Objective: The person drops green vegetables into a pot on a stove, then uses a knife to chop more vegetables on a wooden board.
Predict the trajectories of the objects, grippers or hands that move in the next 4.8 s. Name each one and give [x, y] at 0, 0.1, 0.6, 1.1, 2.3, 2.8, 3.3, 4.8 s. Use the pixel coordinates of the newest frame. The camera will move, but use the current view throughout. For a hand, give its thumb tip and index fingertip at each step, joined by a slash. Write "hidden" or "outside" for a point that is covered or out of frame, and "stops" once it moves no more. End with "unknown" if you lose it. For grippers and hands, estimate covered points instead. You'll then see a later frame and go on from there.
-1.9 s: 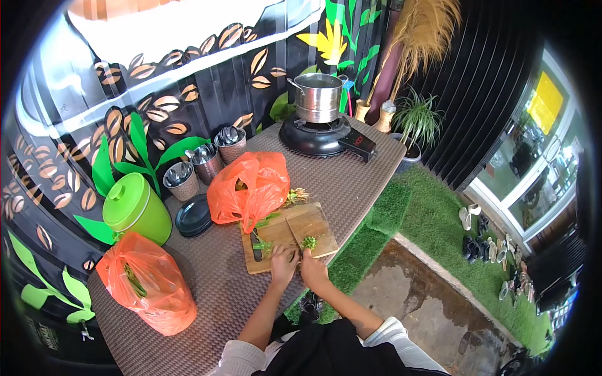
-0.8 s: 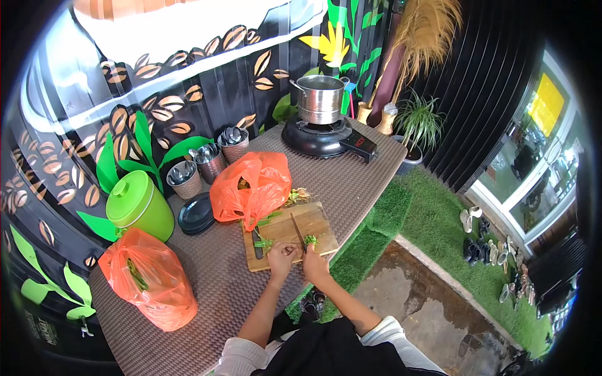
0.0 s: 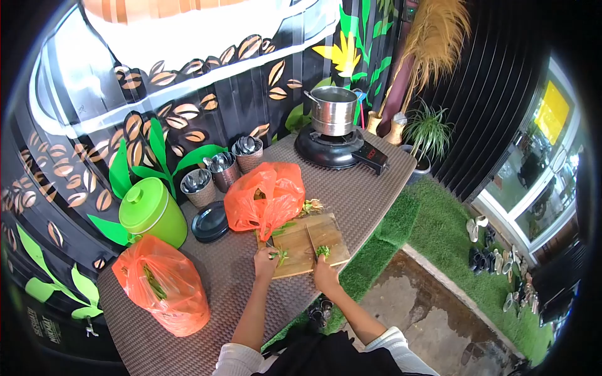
green vegetable stalks: [277, 255] [278, 254] [274, 249] [297, 259] [305, 259] stops
left hand: [278, 252]/[276, 247] [277, 253]/[274, 248] [271, 252]/[270, 247] [304, 263]/[302, 256] [310, 258]/[312, 255] [309, 259]/[311, 256] [308, 259]/[309, 256] [309, 259]/[308, 250]

